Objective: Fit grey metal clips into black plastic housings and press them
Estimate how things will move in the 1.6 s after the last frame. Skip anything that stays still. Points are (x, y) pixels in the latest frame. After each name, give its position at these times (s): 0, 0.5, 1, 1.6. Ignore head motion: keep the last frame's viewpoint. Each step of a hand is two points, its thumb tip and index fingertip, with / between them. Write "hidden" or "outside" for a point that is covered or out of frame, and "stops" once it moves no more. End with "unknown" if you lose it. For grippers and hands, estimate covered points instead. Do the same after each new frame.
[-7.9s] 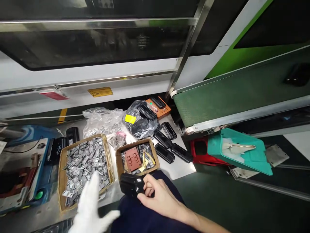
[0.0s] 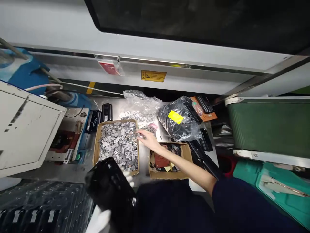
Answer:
grey metal clip: (139, 135) outside outside outside
right hand: (138, 138)/(136, 134) outside outside outside/(235, 227)

